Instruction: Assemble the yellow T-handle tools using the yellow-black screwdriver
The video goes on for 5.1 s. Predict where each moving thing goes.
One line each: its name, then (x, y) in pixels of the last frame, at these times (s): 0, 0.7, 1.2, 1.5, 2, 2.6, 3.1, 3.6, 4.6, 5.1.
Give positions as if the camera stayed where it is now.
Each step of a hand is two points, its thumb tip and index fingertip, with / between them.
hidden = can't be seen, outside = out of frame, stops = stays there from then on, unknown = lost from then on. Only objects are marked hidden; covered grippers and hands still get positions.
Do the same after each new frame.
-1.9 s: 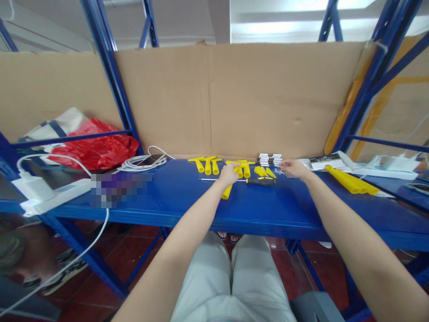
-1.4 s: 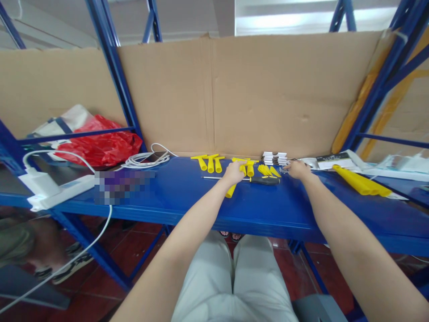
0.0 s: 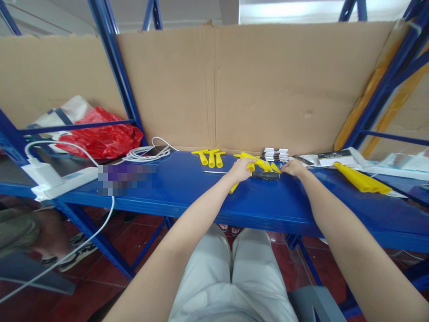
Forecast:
yellow T-handle tool: (241, 175) (245, 169) (246, 168) (246, 168) (247, 167) (245, 166) (243, 168) (242, 172) stops
left hand: (246, 169)/(256, 161) (248, 169)/(260, 162) (248, 169)/(258, 161) (247, 169)/(257, 160) (247, 169)/(258, 162) (244, 168)/(253, 158) (245, 165)/(255, 150) (251, 167)/(251, 150) (254, 169)/(253, 153) (254, 168)/(252, 153)

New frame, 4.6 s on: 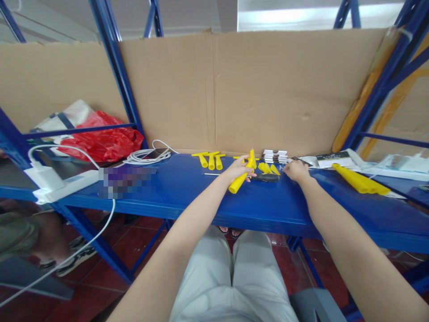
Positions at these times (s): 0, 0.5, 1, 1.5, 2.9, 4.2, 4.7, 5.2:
yellow-black screwdriver: (260, 177) (260, 177) (260, 177) (260, 177) (259, 178) (278, 156) (298, 153) (312, 151)
left hand: (254, 171)/(252, 155) (253, 170)/(252, 155) (255, 171)/(254, 156) (257, 173)/(256, 157) (245, 166)/(240, 153) (244, 163)/(237, 153) (246, 172)/(242, 158) (246, 169)/(240, 157)
right hand: (285, 169)/(283, 171) (287, 171)/(283, 173) (264, 159)/(267, 156) (257, 159)/(263, 155) (261, 173)/(264, 170) (286, 145)/(293, 151) (315, 138)/(316, 141) (334, 142)/(335, 147)

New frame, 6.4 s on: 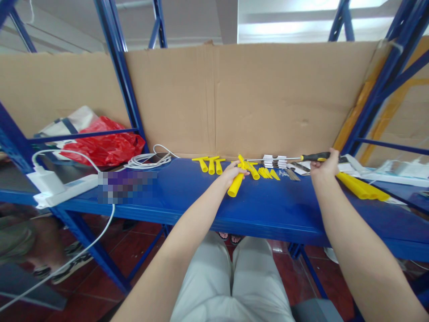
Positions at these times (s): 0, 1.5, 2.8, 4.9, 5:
yellow-black screwdriver: (308, 157) (300, 152) (299, 147) stops
right hand: (326, 149)/(329, 155) (326, 143)/(325, 150) (326, 135)/(327, 150) stops

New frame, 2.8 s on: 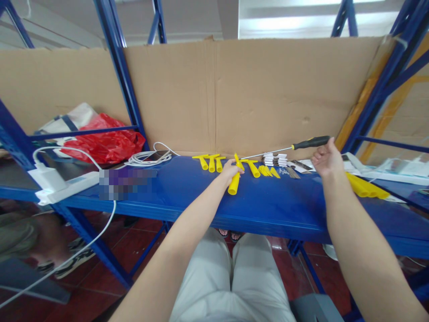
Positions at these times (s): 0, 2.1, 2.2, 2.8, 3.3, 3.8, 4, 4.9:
right hand: (328, 133)/(328, 148) (327, 133)/(326, 146) (327, 134)/(327, 148) (329, 135)/(325, 146) (330, 139)/(328, 149) stops

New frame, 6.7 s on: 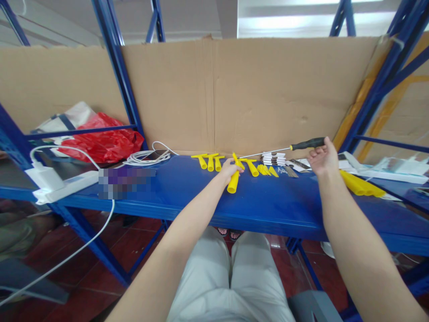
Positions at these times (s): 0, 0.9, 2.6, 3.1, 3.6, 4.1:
yellow-black screwdriver: (298, 146) (299, 149) (269, 168) (261, 176) stops
left hand: (243, 171)/(237, 159) (244, 167)/(237, 156) (236, 169)/(236, 156) (237, 171)/(239, 160) (239, 172)/(240, 162) (245, 173)/(250, 168)
right hand: (325, 133)/(325, 150) (326, 141)/(324, 149) (283, 159)/(285, 164) (275, 171)/(277, 175) (275, 171)/(275, 180) (276, 172)/(276, 180)

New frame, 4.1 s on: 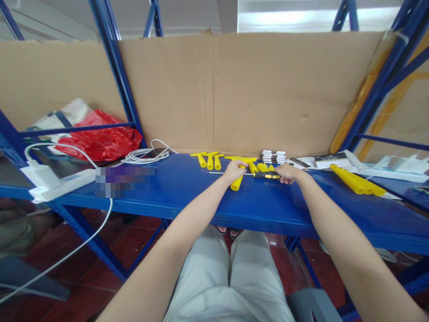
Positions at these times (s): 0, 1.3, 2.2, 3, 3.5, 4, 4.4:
yellow T-handle tool: (238, 175) (241, 172) (243, 170) stops
black-and-white packaging card: hidden hidden (305, 163) (304, 163) (299, 152) (292, 139) (272, 140)
left hand: (244, 171)/(250, 167) (244, 170)/(248, 164) (236, 157)/(238, 150) (232, 164)/(236, 156) (232, 163)/(236, 156) (240, 167)/(241, 166) (251, 171)/(240, 166)

